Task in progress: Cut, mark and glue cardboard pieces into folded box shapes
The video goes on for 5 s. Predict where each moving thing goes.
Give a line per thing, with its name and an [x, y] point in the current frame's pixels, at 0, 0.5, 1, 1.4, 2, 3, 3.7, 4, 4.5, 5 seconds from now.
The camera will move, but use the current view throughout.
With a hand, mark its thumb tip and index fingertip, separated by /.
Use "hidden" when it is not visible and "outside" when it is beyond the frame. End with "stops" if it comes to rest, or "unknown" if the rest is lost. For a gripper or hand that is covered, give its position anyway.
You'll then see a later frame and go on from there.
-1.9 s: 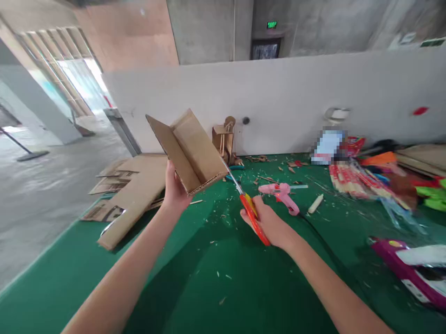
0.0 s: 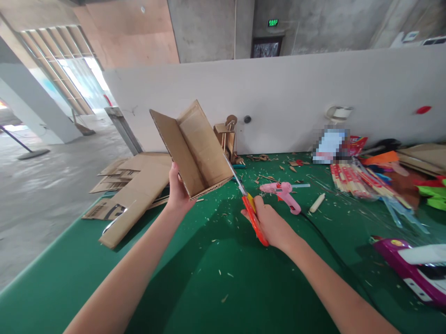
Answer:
folded cardboard box piece: [194, 151] [198, 154] [198, 153] [198, 153] [203, 157] [205, 159] [212, 163] [213, 162] [213, 164] [216, 168]
left hand: [176, 158]/[194, 154] [182, 162]/[197, 158] [182, 163]/[198, 158] [182, 162]/[199, 156] [186, 165]/[202, 161] [188, 166]/[204, 164] [197, 170]/[213, 169] [196, 170]/[213, 169] [196, 168]/[213, 167] [200, 172]/[215, 170]

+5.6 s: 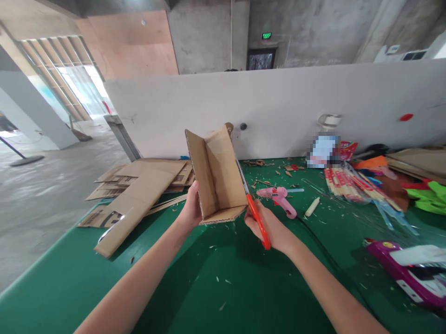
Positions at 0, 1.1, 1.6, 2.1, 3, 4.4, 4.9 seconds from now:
folded cardboard box piece: [216, 176] [220, 179] [219, 180] [218, 179] [224, 183] [220, 181] [218, 181]
left hand: [200, 180]/[216, 179] [204, 182]/[221, 181] [203, 183]/[221, 181] [202, 182]/[217, 180] [207, 185]/[223, 184] [203, 182]/[221, 182] [197, 181]/[219, 182]
right hand: [246, 216]/[249, 217] [251, 210]/[245, 210] [248, 210]/[245, 214] [249, 216]/[247, 217] [251, 216]/[248, 205] [250, 210]/[249, 203] [248, 203]/[246, 209]

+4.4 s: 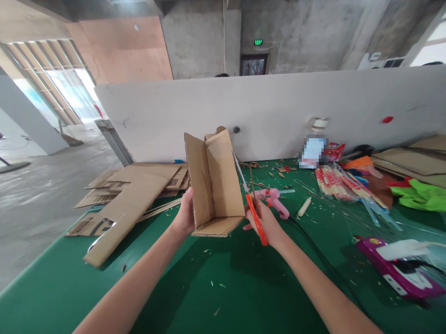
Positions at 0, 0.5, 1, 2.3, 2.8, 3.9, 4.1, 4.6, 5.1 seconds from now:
folded cardboard box piece: [213, 185] [211, 184] [207, 181] [226, 193] [226, 195] [229, 196] [229, 196] [229, 197] [230, 199]
left hand: [196, 186]/[214, 186] [190, 185]/[212, 185] [190, 183]/[207, 181] [209, 201]/[216, 186] [209, 199]/[219, 188] [214, 204]/[220, 191] stops
right hand: [244, 212]/[242, 205] [241, 205]/[239, 211] [239, 205]/[239, 211] [247, 200]/[250, 213] [247, 201]/[249, 211] [247, 202]/[249, 211] [247, 201]/[250, 212] [247, 201]/[250, 212] [247, 202]/[251, 215]

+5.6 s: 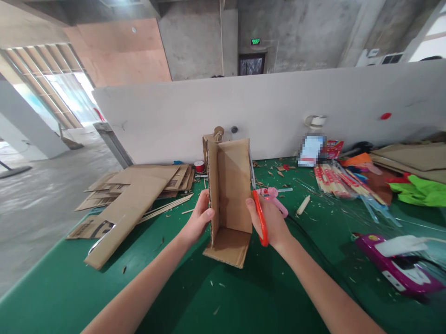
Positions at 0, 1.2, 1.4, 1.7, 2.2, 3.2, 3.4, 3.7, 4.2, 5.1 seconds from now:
folded cardboard box piece: [229, 200] [235, 206] [235, 206] [237, 206] [225, 186] [186, 179] [190, 180] [177, 172] [147, 162] [188, 171]
scissors with red and yellow handles: [257, 202] [261, 200] [263, 200] [265, 198] [265, 194] [299, 160] [306, 156] [254, 190] [228, 206] [228, 220]
thin cardboard strip: hidden hidden hidden hidden hidden [286, 182] [281, 165] [336, 241] [336, 241] [308, 273]
left hand: [212, 208]/[218, 191] [217, 212]/[221, 193] [218, 213]/[222, 193] [219, 215]/[225, 196] [211, 208]/[206, 176] [167, 187]/[177, 172] [171, 188]/[180, 173] [161, 181]/[168, 170] [137, 172]/[138, 164] [172, 181]/[175, 167]
right hand: [247, 198]/[252, 210] [250, 195]/[255, 210] [250, 195]/[256, 211] [254, 192]/[258, 209] [256, 192]/[253, 206] [288, 155]/[281, 166] [303, 146]/[281, 163] [241, 194]/[250, 199] [226, 211]/[236, 219] [284, 236]/[284, 239]

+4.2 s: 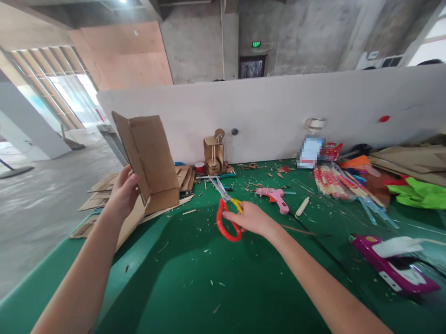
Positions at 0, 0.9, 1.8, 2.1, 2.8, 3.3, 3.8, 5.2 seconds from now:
folded cardboard box piece: [148, 163] [188, 172] [197, 176] [191, 172] [209, 178] [222, 184] [222, 185] [227, 186]
scissors with red and yellow handles: [227, 207] [227, 221] [227, 221] [227, 220] [181, 208] stops
thin cardboard strip: [307, 233] [304, 272] hidden hidden hidden hidden hidden hidden
left hand: [138, 174]/[140, 165] [173, 182]/[176, 168] [183, 187]/[186, 171] [178, 183]/[179, 169] [208, 200]/[203, 180] [220, 211]/[214, 187] [220, 213]/[215, 190] [217, 216]/[222, 195]
right hand: [225, 212]/[235, 220] [282, 236]/[282, 240] [289, 317]/[265, 278] [215, 255]/[213, 226] [230, 218]/[228, 221] [231, 226]/[225, 225] [230, 225]/[224, 226] [236, 197]/[239, 200]

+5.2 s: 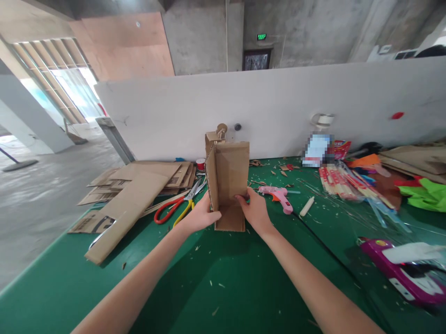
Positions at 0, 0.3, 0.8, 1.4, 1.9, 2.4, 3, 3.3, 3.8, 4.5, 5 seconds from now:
folded cardboard box piece: [229, 184] [228, 185] [223, 182] [202, 174] [221, 182] stops
pink hot glue gun: [279, 195] [279, 195] [279, 195] [277, 194] [278, 184] [242, 201] [229, 205] [230, 203] [228, 205] [228, 213] [230, 214]
left hand: [218, 214]/[224, 193] [219, 213]/[223, 194] [217, 210]/[221, 192] [204, 191]/[202, 184] [218, 203]/[213, 178] [209, 202]/[211, 176] [210, 206]/[212, 178] stops
right hand: [238, 195]/[241, 198] [238, 195]/[240, 198] [256, 198]/[258, 199] [280, 200]/[285, 203] [277, 196]/[283, 195] [240, 210]/[241, 216] [226, 213]/[233, 223] [227, 211]/[236, 223] [226, 212]/[234, 222] [227, 223]/[242, 230] [230, 221]/[243, 232]

